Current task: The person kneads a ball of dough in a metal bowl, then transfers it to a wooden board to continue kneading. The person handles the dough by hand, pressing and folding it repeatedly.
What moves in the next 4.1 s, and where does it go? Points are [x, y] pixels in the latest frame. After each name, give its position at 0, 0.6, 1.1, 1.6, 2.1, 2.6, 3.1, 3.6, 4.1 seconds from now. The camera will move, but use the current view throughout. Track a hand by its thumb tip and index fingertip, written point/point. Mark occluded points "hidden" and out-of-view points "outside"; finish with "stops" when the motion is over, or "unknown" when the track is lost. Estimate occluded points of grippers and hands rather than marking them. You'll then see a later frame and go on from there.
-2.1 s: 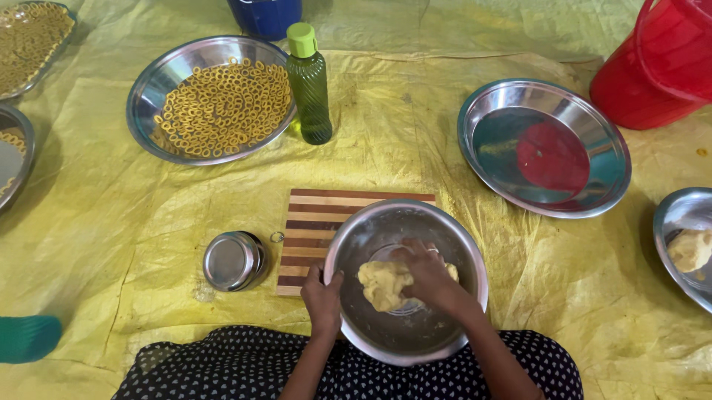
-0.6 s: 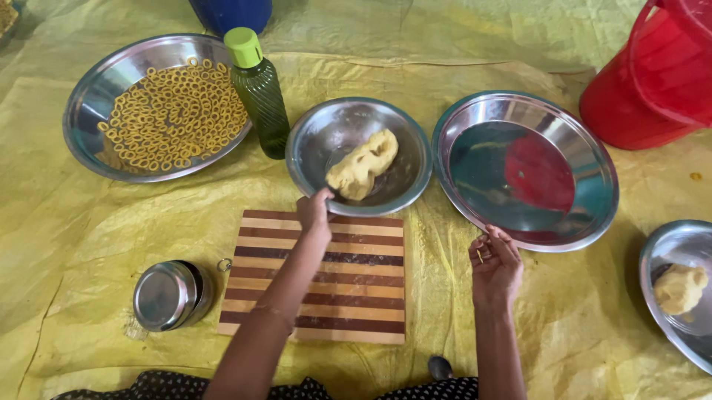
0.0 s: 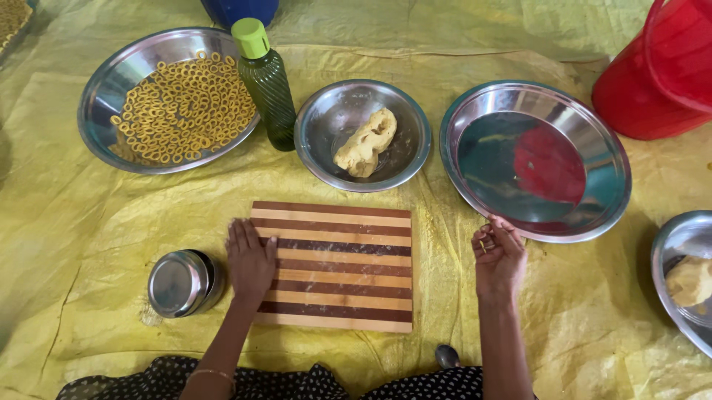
striped wooden cutting board: [329, 264] [329, 264] [329, 264] [329, 264] [325, 265] [323, 283] stops
left hand: [274, 234]/[244, 218] [456, 307]/[456, 267] [284, 236]/[254, 220] [452, 300]/[451, 261] [352, 241]/[333, 206] [349, 257]/[328, 221] [304, 238]/[298, 214] [192, 264]/[201, 254] [186, 253]/[197, 246]
right hand: [499, 224]/[496, 218] [497, 227]/[494, 221] [493, 223]/[489, 217] [491, 225]/[487, 219] [485, 224]/[482, 219] [483, 224]/[478, 218] [465, 232]/[460, 224] [353, 170]/[389, 155] [357, 165]/[387, 157]

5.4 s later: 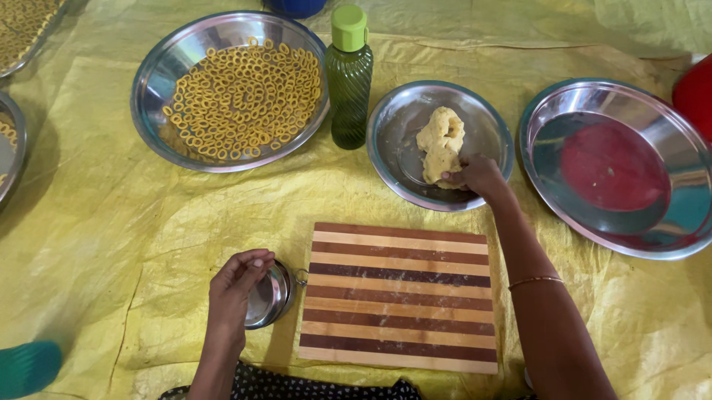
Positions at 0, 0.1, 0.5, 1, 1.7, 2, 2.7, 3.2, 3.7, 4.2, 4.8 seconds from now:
small piece of yellow dough: hidden hidden hidden [471, 170] [492, 175] [476, 188] [512, 341] [513, 385] [510, 374] [471, 329] [456, 304]
left hand: [259, 261]/[266, 253] [259, 261]/[266, 253] [258, 261]/[265, 253] [257, 263]/[265, 254] [257, 260]/[264, 253] [257, 259]/[264, 251] [317, 321]/[318, 307] outside outside [378, 365]/[370, 319] [387, 369]/[369, 306]
right hand: [443, 179]/[459, 172] [443, 178]/[460, 169] [456, 178]/[458, 166] [462, 171]/[467, 156] [489, 183]/[492, 165] [490, 180]/[488, 176] [518, 322]/[508, 312] [499, 361]/[506, 366] [496, 368]/[501, 352] [454, 298]/[460, 317] [444, 278]/[450, 276]

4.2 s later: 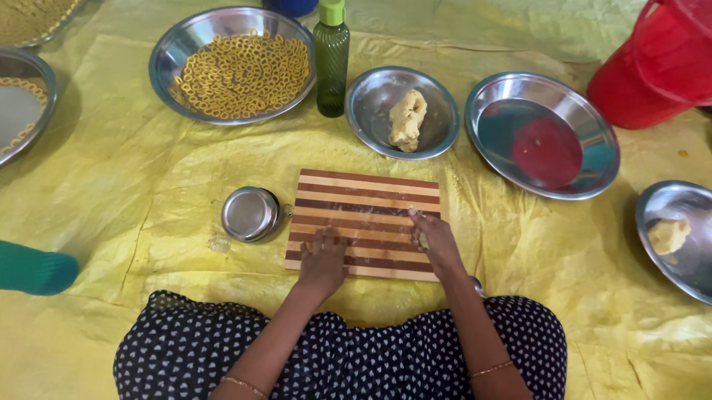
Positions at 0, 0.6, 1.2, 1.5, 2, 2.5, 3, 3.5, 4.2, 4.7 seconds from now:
small piece of yellow dough: [423, 238] [414, 226] [413, 222] [410, 220] [404, 217] [390, 242] [372, 256] hidden hidden hidden
right hand: [410, 213]/[415, 230] [405, 204]/[410, 207] [403, 206]/[405, 211] [413, 203]/[423, 219] [403, 218]/[403, 206] [405, 235]/[405, 230] [371, 269]/[376, 249] [359, 261]/[372, 232] [335, 147]/[350, 118] [351, 229]/[369, 199]

